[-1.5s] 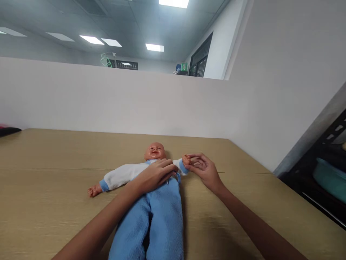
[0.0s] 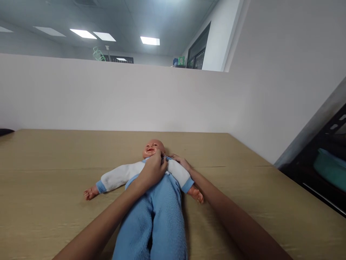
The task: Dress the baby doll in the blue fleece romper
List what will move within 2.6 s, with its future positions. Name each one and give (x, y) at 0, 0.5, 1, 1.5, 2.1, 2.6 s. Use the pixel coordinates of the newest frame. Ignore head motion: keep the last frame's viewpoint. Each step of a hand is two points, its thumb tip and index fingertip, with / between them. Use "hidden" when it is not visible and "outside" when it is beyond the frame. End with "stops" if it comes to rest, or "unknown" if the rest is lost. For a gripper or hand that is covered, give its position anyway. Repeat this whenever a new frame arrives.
baby doll: (154, 150) (149, 150) (157, 149) (157, 150) (159, 150) (164, 153)
left hand: (165, 159)/(166, 159) (161, 160)/(163, 157) (157, 161)/(162, 158) (163, 159)/(162, 161) (167, 159)/(165, 157) (148, 164)/(150, 164)

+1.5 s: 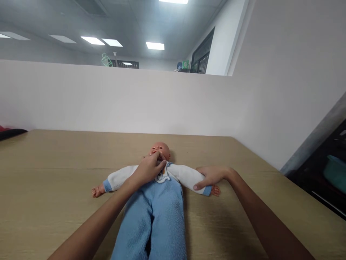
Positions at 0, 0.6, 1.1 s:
baby doll: (160, 152) (161, 152) (166, 156)
left hand: (166, 161)/(165, 163) (169, 162)/(167, 160) (150, 166)/(153, 166)
right hand: (195, 190)/(195, 184) (174, 164)/(176, 165) (182, 173)/(180, 172)

